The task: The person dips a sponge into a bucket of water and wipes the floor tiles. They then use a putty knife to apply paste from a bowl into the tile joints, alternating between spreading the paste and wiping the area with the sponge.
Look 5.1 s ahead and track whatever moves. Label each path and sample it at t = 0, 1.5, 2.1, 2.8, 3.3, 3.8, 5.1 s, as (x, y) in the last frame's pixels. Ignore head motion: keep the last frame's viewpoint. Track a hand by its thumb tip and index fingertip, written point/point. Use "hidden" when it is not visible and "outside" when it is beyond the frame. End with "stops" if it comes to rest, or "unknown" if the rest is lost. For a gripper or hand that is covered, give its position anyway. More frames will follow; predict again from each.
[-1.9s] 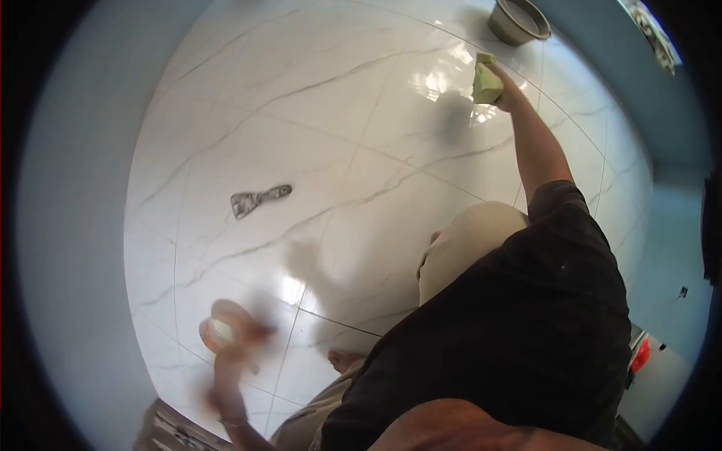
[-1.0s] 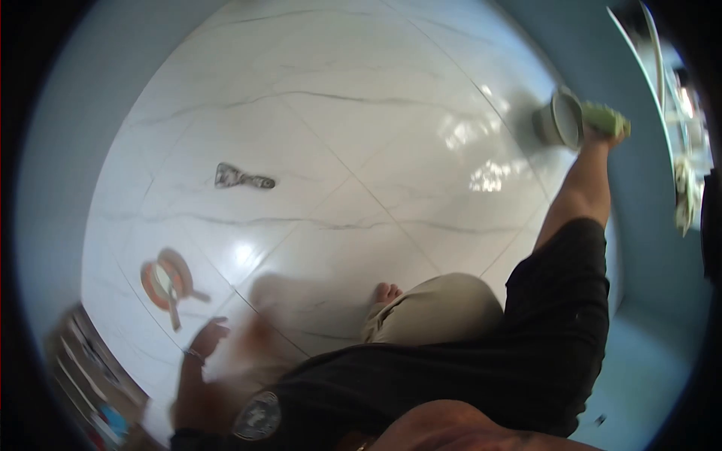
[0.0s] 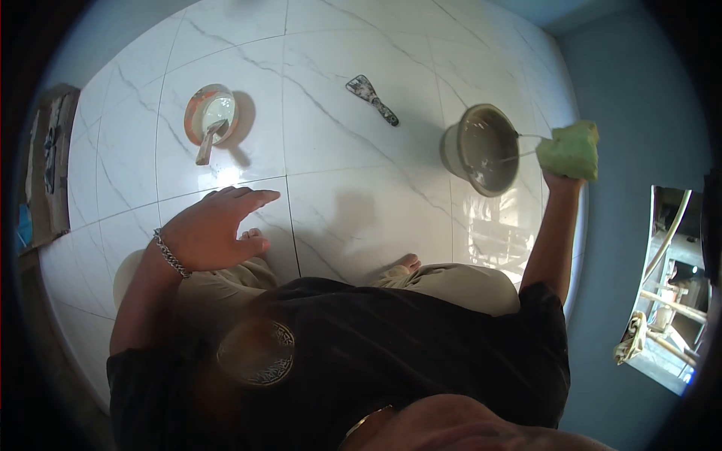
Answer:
green and yellow sponge: (570, 152) (433, 85) hidden hidden hidden (392, 79) hidden
gray bucket with wire handle: (483, 150) (400, 80) stops
left hand: (261, 241)/(267, 195) (329, 194)/(334, 153) (390, 98)/(400, 79) (374, 84)/(370, 82) (372, 89)/(370, 82) (403, 82)/(384, 75) (405, 96)/(403, 95)
right hand: (553, 142)/(560, 130) (468, 81)/(483, 68) (437, 245)/(436, 244) (432, 240)/(430, 240) unknown

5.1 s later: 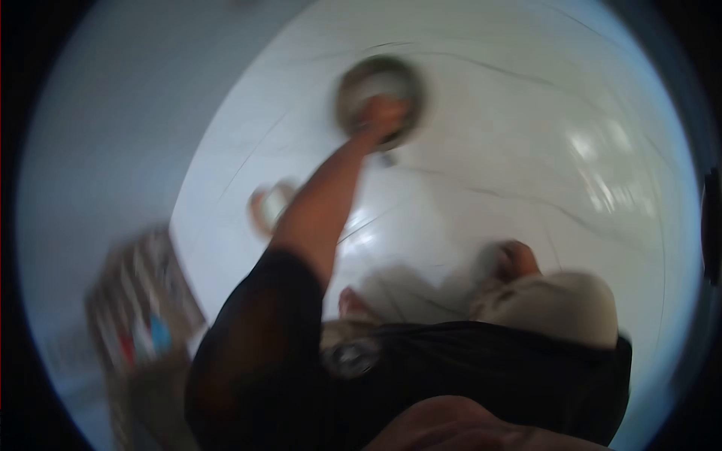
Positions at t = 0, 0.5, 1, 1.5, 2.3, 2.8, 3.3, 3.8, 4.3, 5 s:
green and yellow sponge: hidden (390, 99) (385, 99) (380, 100) (377, 83) hidden hidden hidden (362, 98) (388, 79)
left hand: (397, 114)/(396, 113) (402, 122)/(376, 87) (374, 103)/(368, 96) (392, 108)/(369, 101) (392, 97)/(380, 98) unknown
right hand: (500, 254)/(502, 249) (499, 236)/(504, 238) (496, 244)/(499, 242) (499, 242)/(503, 243) (502, 241)/(506, 237) unknown

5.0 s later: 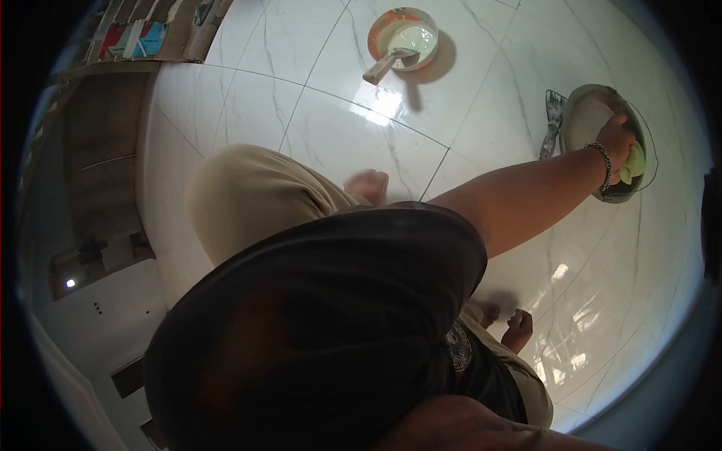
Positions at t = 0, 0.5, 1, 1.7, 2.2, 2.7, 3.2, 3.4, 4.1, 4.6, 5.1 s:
green and yellow sponge: (633, 161) (639, 160) (638, 145) (621, 143) (620, 131) (510, 89) (528, 100) stops
left hand: (629, 133)/(623, 115) (645, 110)/(640, 143) (661, 141)/(639, 124) (637, 124)/(634, 140) (655, 133)/(646, 132) (536, 92)/(523, 63) (436, 48)/(442, 27) (355, 49)/(350, 46) (336, 80)/(336, 84) (326, 133)/(327, 133) (295, 170)/(297, 169)
right hand: (520, 311)/(516, 312) (519, 311)/(515, 312) (521, 310)/(516, 311) (520, 311)/(518, 313) (524, 309)/(521, 310) (523, 309)/(520, 311) (552, 320)/(554, 319) (540, 286)/(546, 281) (406, 156)/(409, 144) (436, 167)/(438, 146) (436, 166)/(440, 147)

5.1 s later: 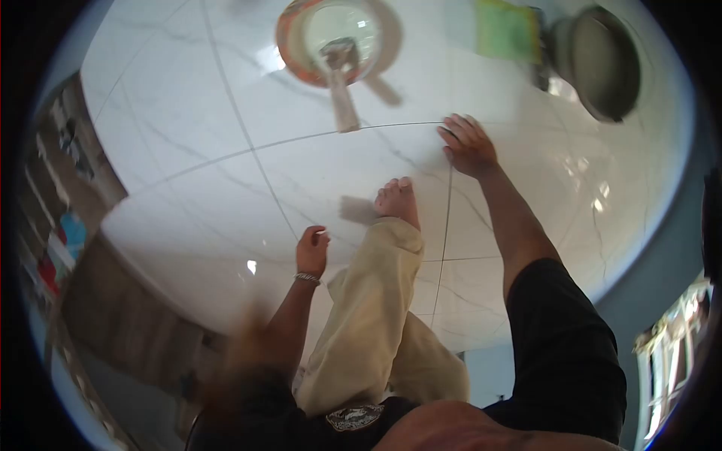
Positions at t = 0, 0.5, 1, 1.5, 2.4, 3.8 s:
green and yellow sponge: (507, 30) (507, 30) (507, 30) (507, 30) (507, 30) (421, 87)
dark paste-stained scraper: (541, 63) (545, 70) (507, 133) (384, 163) (499, 178) (490, 196)
left hand: (325, 235)/(323, 230) (228, 254)/(231, 243) (202, 226)/(202, 213) (217, 271)/(216, 256) (302, 304)/(304, 288) (307, 319)/(310, 306)
right hand: (447, 146)/(441, 127) (536, 83)/(539, 78) (487, 136)/(511, 131) (362, 166)/(364, 165) (476, 198)/(490, 178) (421, 97)/(430, 81)

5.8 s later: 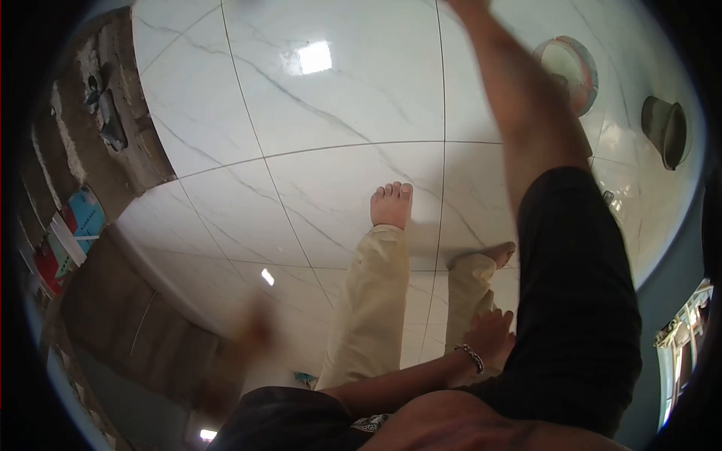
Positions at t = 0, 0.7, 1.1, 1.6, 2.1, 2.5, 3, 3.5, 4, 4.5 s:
green and yellow sponge: hidden (406, 178) (455, 185) (480, 175) (506, 193) (418, 253) (368, 167) (520, 215) (526, 224) (532, 233)
putty knife with wooden handle: (578, 130) (578, 130) (578, 130) (578, 130) (578, 130) (578, 130) (578, 130) (578, 130) (577, 111) (575, 127)
left hand: (516, 331)/(509, 326) (521, 361)/(523, 353) (513, 363)/(511, 350) (504, 360)/(500, 351) (513, 355)/(508, 346) (510, 356)/(505, 351) (522, 356)/(518, 340) (509, 366)/(511, 353) (536, 299)/(536, 274) (597, 288)/(595, 240)
right hand: (419, 5)/outside (437, 186)/(436, 187) (481, 195)/(482, 192) (507, 194)/(503, 195) (533, 210)/(527, 200) (448, 256)/(443, 256) (406, 155)/(403, 156) (542, 181)/(542, 185) (575, 126)/(576, 124) (583, 149)/(583, 138)

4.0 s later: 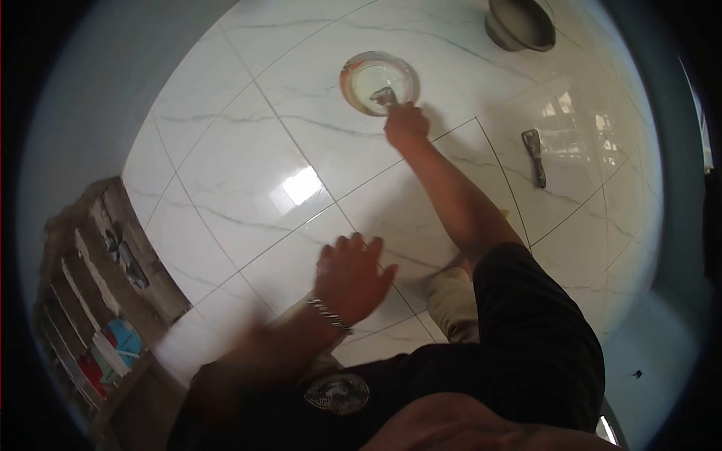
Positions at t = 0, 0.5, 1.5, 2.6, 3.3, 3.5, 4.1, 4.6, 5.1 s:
putty knife with wooden handle: (389, 103) (401, 113) (387, 128) (332, 211) (336, 192) (334, 188) (314, 201) (293, 205) (320, 193)
orange-patterned bowl of paste: (379, 83) (379, 83) (382, 102) (298, 217) (272, 189) (269, 197) (275, 201) (306, 205) (316, 201)
left hand: (392, 269)/(375, 247) (286, 205)/(266, 184) (356, 114)/(361, 115) (300, 221)/(303, 208) (287, 216)/(283, 202) (290, 221)/(281, 206) (291, 235)/(280, 207) (295, 238)/(303, 222) (303, 229)/(309, 224)
right hand: (386, 115)/(397, 112) (416, 123)/(414, 115) (390, 148)/(392, 138) (336, 229)/(335, 214) (336, 220)/(335, 204) (339, 214)/(334, 200) (320, 229)/(315, 208) (306, 247)/(319, 220) (322, 250)/(324, 199)

